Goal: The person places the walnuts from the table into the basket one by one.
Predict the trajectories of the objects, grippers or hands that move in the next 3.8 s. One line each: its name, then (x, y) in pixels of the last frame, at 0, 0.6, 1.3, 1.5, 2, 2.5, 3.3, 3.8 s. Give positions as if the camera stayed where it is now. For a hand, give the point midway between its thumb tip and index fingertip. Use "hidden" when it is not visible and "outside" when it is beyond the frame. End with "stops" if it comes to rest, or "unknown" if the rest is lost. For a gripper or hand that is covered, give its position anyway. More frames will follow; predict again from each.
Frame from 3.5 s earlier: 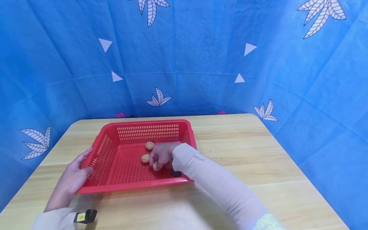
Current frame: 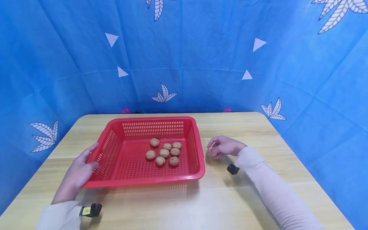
light brown walnut: (211, 152) (208, 133) (191, 128) (187, 128) (175, 128) (169, 129) (169, 140) (169, 140)
right hand: (207, 153) (202, 132) (186, 127) (181, 127) (170, 126) (164, 127) (167, 135) unknown

